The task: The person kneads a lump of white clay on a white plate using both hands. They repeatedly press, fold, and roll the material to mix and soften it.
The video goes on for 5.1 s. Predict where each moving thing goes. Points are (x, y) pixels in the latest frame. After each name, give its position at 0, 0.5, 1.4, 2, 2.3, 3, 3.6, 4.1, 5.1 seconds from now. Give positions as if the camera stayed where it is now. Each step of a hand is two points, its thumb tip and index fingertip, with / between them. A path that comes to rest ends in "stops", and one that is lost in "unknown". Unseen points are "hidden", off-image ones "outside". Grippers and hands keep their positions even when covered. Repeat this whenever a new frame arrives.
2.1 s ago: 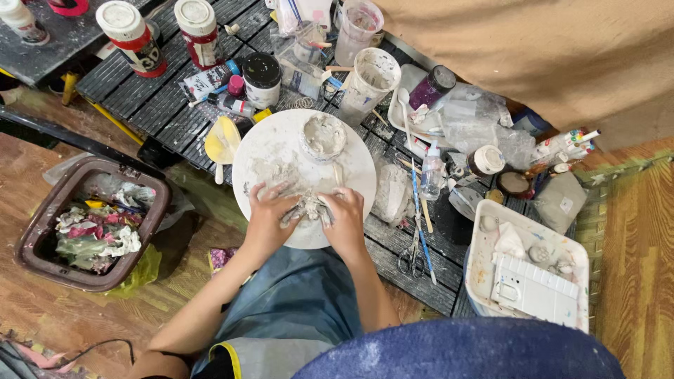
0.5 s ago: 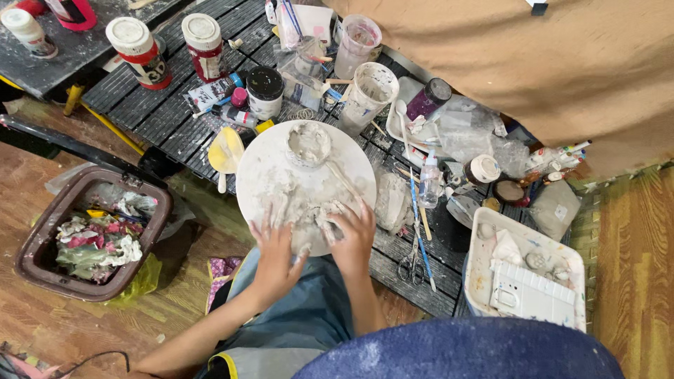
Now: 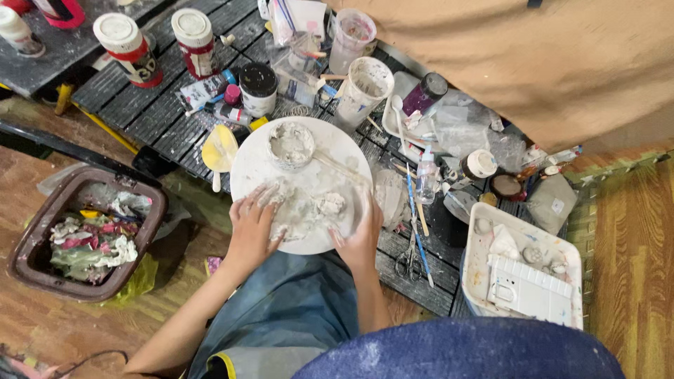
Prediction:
lump of white clay: (314, 208) (321, 204) (318, 208) (321, 211) (324, 214) (313, 217) (315, 210) (326, 211) (329, 207)
small round tub of clay: (292, 144) (279, 150) (284, 150) (284, 150) (294, 146) (310, 141) (309, 141) (297, 144) (286, 148)
clay-covered wooden stick: (341, 169) (334, 154) (338, 165) (338, 165) (340, 175) (341, 184) (338, 179) (342, 175) (340, 168)
left hand: (283, 232)/(277, 202) (308, 237)/(301, 220) (300, 241)/(291, 216) (300, 237)/(302, 208) (313, 218)/(327, 199) (299, 226)/(302, 204) (298, 210)/(305, 195) (303, 225)/(311, 202) (316, 217)/(322, 187)
right hand: (327, 222)/(365, 188) (335, 204)/(343, 177) (344, 205)/(346, 187) (327, 218)/(340, 192) (327, 220)/(339, 202) (324, 235)/(327, 207) (328, 216)/(326, 201) (347, 226)/(360, 197) (339, 217)/(346, 194)

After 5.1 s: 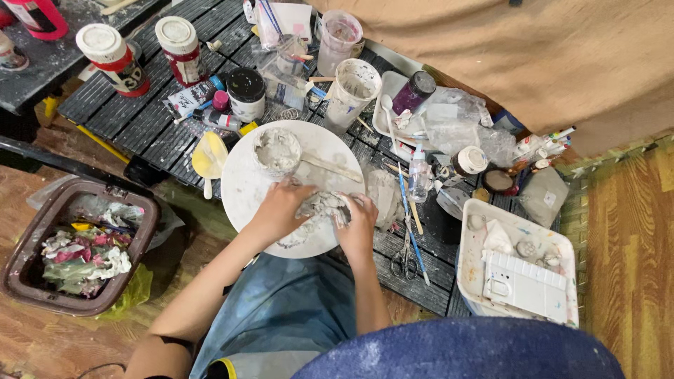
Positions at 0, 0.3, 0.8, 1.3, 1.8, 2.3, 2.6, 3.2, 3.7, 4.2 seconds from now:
lump of white clay: (322, 207) (323, 207) (321, 208) (318, 214) (315, 216) (309, 217) (297, 215) (293, 211) (299, 214) (299, 211)
small round tub of clay: (277, 151) (279, 149) (285, 147) (284, 144) (289, 142) (297, 143) (298, 143) (307, 144) (302, 140) (293, 144)
clay-covered wooden stick: (332, 168) (332, 169) (334, 173) (334, 174) (336, 179) (332, 186) (328, 185) stops
left hand: (310, 218)/(315, 188) (313, 212)/(317, 190) (298, 214)/(310, 196) (329, 230)/(319, 198) (317, 227)/(315, 198) (302, 240)/(298, 210) (276, 234)/(274, 212) (274, 221)/(263, 198) (291, 225)/(291, 205) (288, 219)/(288, 204)
right hand: (333, 217)/(339, 194) (336, 216)/(339, 195) (338, 227)/(334, 204) (347, 214)/(361, 192) (339, 218)/(352, 201) (324, 228)/(327, 211) (327, 228)/(324, 215) (309, 219)/(305, 200) (313, 211)/(308, 196) (314, 220)/(313, 191)

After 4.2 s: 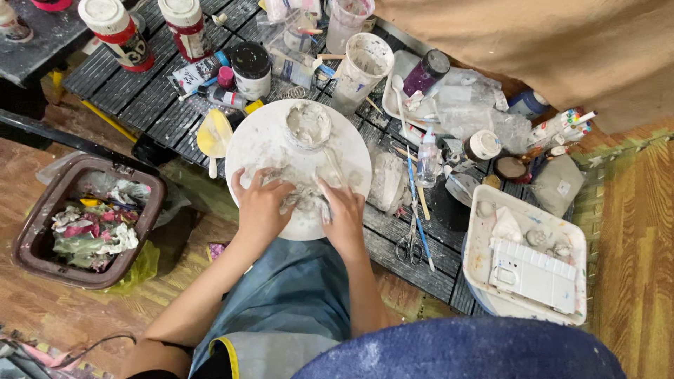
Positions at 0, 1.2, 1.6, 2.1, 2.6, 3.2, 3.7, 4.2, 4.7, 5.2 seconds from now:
small round tub of clay: (307, 125) (307, 125) (307, 125) (307, 125) (307, 125) (307, 125) (307, 125) (292, 130) (289, 131) (284, 128)
clay-covered wooden stick: (335, 166) (335, 166) (335, 166) (335, 166) (335, 166) (335, 166) (335, 166) (332, 161) (339, 163) (341, 154)
left hand: (292, 205)/(293, 191) (287, 212)/(276, 178) (288, 210)/(279, 183) (291, 211)/(280, 186) (300, 216)/(295, 199) (295, 219)/(293, 200) (292, 222)/(289, 215) (273, 207)/(265, 188) (273, 204)/(263, 177) (275, 205)/(264, 179)
right hand: (319, 207)/(318, 177) (320, 220)/(323, 201) (333, 228)/(339, 205) (313, 213)/(315, 180) (311, 207)/(310, 185) (310, 229)/(323, 188) (312, 207)/(313, 188) (325, 203)/(322, 186) (324, 203)/(324, 186) (307, 218)/(325, 181)

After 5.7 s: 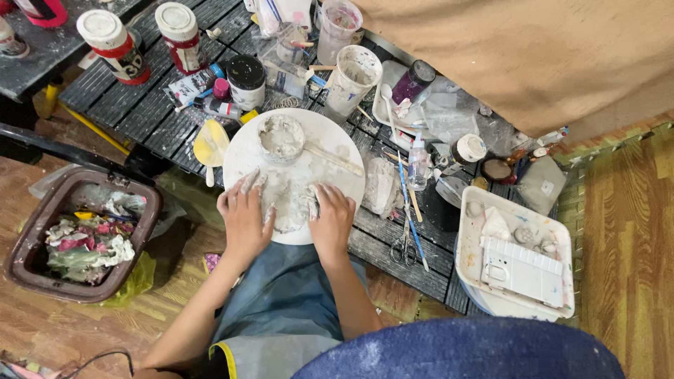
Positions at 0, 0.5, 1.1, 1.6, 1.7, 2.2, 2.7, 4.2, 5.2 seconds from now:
left hand: (272, 209)/(258, 184) (269, 210)/(259, 184) (270, 214)/(260, 190) (270, 216)/(259, 197) (270, 219)/(258, 196) (270, 214)/(261, 191) (272, 218)/(264, 199) (267, 219)/(258, 194) (262, 220)/(256, 197)
right hand: (317, 209)/(318, 185) (317, 222)/(321, 189) (317, 220)/(335, 192) (312, 235)/(325, 216) (321, 230)/(330, 206) (327, 214)/(309, 189) (317, 210)/(312, 182) (319, 226)/(325, 184) (316, 232)/(326, 207)

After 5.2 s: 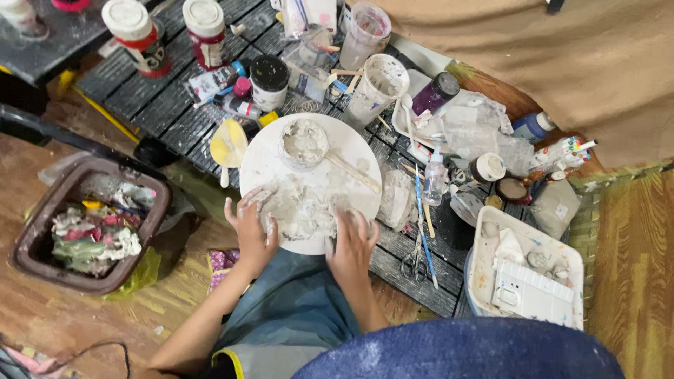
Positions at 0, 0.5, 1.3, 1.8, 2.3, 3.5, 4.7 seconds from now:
lump of white clay: (301, 212) (300, 208) (301, 208) (300, 205) (314, 209) (278, 189) (299, 218)
small round tub of clay: (304, 143) (304, 143) (304, 143) (304, 143) (304, 143) (349, 163) (321, 146)
clay-covered wooden stick: (354, 172) (354, 172) (354, 172) (354, 172) (347, 170) (329, 200) (332, 197)
left hand: (272, 218)/(268, 195) (267, 214)/(265, 190) (268, 217)/(266, 191) (276, 211)/(267, 191) (309, 243)/(318, 218) (284, 201)/(274, 171) (292, 236)/(310, 207)
right hand: (325, 234)/(337, 210) (334, 239)/(335, 215) (342, 229)/(352, 214) (329, 217)/(334, 205) (357, 188)/(363, 174) (341, 214)/(348, 199) (333, 204)/(340, 193)

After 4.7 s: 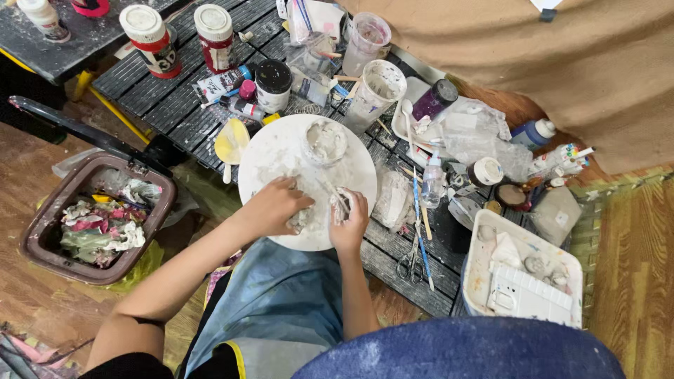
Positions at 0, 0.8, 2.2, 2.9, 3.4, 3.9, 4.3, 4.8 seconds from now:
lump of white clay: (300, 214) (293, 212) (289, 195) (289, 199) (290, 199) (293, 202) (295, 206) (288, 209)
small round tub of clay: (324, 143) (321, 138) (306, 138) (296, 143) stops
clay-covered wooden stick: (333, 192) (332, 184) (314, 213) (319, 204) (343, 217) (305, 232) (328, 200) (307, 218)
left hand: (293, 231)/(311, 203) (300, 226)/(297, 197) (280, 187)/(276, 161) (279, 197)/(275, 173) (279, 201)/(275, 179) (281, 205)/(283, 182) (290, 214)/(277, 185) (294, 213)/(289, 205)
right hand: (333, 201)/(341, 190) (338, 197)/(344, 183) (318, 225)/(321, 214) (329, 219)/(326, 200) (356, 230)/(355, 215) (311, 242)/(312, 232) (338, 227)/(337, 206) (321, 238)/(312, 215)

